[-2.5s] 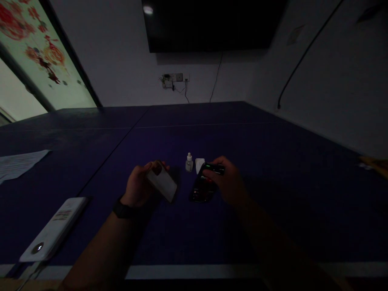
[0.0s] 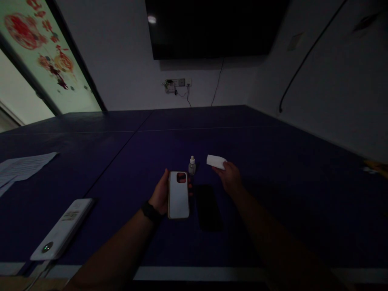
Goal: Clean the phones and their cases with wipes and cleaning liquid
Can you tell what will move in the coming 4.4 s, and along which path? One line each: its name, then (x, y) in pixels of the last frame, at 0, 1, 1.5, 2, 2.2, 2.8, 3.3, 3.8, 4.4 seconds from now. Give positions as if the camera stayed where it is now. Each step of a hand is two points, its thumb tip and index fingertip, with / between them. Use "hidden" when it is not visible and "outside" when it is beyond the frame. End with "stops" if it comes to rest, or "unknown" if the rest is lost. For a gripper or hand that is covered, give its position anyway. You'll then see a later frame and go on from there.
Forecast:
white phone case with patterned back: (178, 194) (183, 207) stops
white folded wipe: (216, 162) (208, 162) (209, 169) stops
small white bottle cap: (192, 159) (192, 159) (192, 159) (192, 159) (194, 151) (218, 151) (212, 155) stops
left hand: (170, 168)/(186, 177) (178, 186)/(178, 189) (174, 179)/(177, 180) (171, 174)/(174, 177) stops
right hand: (221, 160)/(222, 161) (210, 167)/(206, 167) (206, 164)/(203, 160) (190, 159)/(189, 159) (193, 149)/(192, 150) (217, 146)/(215, 149) (211, 152)/(210, 154) stops

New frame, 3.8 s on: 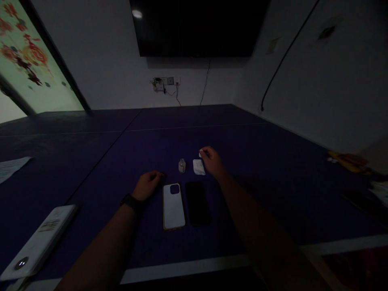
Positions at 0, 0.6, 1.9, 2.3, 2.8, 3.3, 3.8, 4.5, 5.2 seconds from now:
white phone case with patterned back: (173, 205) (173, 205) (173, 205) (173, 205) (173, 205) (171, 201) (164, 196) (169, 198) (171, 190)
white folded wipe: (199, 167) (199, 167) (199, 167) (199, 167) (201, 161) (200, 166) (204, 161) stops
small white bottle cap: (201, 154) (201, 154) (182, 158) stops
left hand: (162, 175)/(165, 178) (162, 174)/(165, 178) (162, 175)/(166, 178) (162, 175)/(166, 178) (165, 180)/(165, 185) (164, 179)/(163, 183) (162, 173)/(174, 181) (166, 176)/(168, 179) (184, 193)/(170, 184)
right hand: (200, 150)/(199, 154) (201, 150)/(199, 153) (183, 158)/(182, 155) (201, 159)/(201, 157) (204, 156)/(203, 155) (207, 164)/(207, 163) (211, 163)/(211, 159) (212, 158)/(209, 158) unknown

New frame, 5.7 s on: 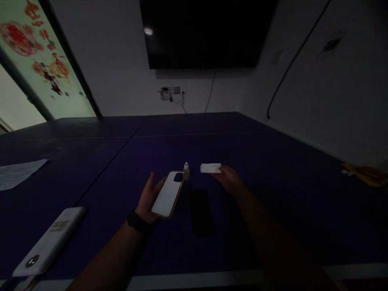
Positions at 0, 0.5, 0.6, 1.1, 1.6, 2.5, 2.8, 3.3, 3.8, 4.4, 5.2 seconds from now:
white phone case with patterned back: (169, 193) (176, 194) (176, 195) (183, 202) (174, 193) (179, 197) (177, 197) (171, 195) (168, 190) (168, 189) (174, 194)
white folded wipe: (210, 168) (211, 168) (211, 167) (179, 179) (169, 211) (174, 202) (182, 174) (177, 205) (174, 203) (175, 201) (187, 179)
left hand: (162, 175)/(176, 176) (165, 179)/(181, 177) (166, 179)/(182, 178) (174, 184)/(188, 186) (164, 180)/(181, 177) (170, 181)/(187, 184) (167, 181)/(183, 180) (161, 180)/(178, 182) (154, 178)/(174, 176) (152, 179)/(166, 168) (161, 181)/(167, 171)
right hand: (218, 164)/(216, 164) (216, 168)/(218, 167) (217, 167)/(219, 166) (186, 193)/(172, 185) (172, 219)/(164, 223) (186, 206)/(172, 204) (189, 189)/(177, 181) (180, 217)/(170, 216) (178, 212)/(175, 214) (177, 210)/(177, 213) (192, 177)/(188, 182)

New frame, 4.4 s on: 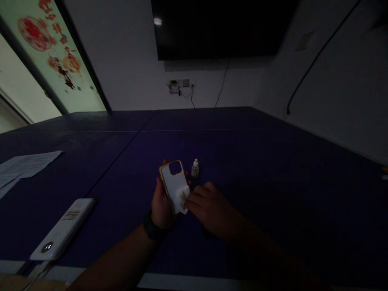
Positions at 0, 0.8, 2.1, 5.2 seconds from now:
white phone case with patterned back: (176, 186) (182, 191) (193, 209) (192, 211)
white folded wipe: (183, 199) (197, 177) (191, 175) hidden
left hand: (160, 175)/(174, 164) (169, 177)/(175, 167) (189, 185)/(202, 191) (176, 179)/(198, 184)
right hand: (185, 208)/(185, 212) (202, 175)/(198, 180) (189, 191)/(188, 193) unknown

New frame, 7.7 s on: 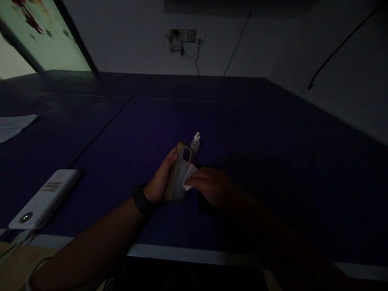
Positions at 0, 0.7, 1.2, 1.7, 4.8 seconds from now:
white phone case with patterned back: (179, 173) (185, 176) (181, 170) (171, 176) hidden
white folded wipe: (190, 176) (193, 165) (188, 182) (183, 189) (187, 180)
left hand: (178, 153)/(186, 148) (176, 156)/(189, 154) (171, 158)/(180, 141) (160, 183)/(168, 152) unknown
right hand: (193, 183)/(186, 186) (190, 177)/(180, 177) (186, 189)/(181, 192) (177, 204)/(174, 209) (184, 193)/(184, 195)

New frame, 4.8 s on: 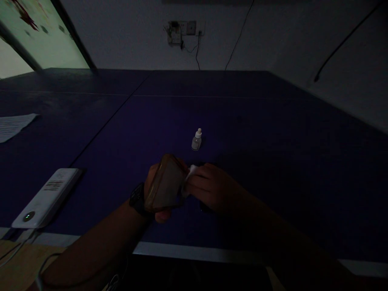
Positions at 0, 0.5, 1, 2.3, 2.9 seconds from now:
white phone case with patterned back: hidden hidden (170, 177) (186, 164) (189, 171)
white folded wipe: (189, 178) (185, 193) (187, 190) (214, 150) (226, 140)
right hand: (187, 191)/(187, 193) (184, 200)/(184, 202) (186, 195)/(183, 200) (220, 145)/(216, 148) (235, 142)/(231, 139)

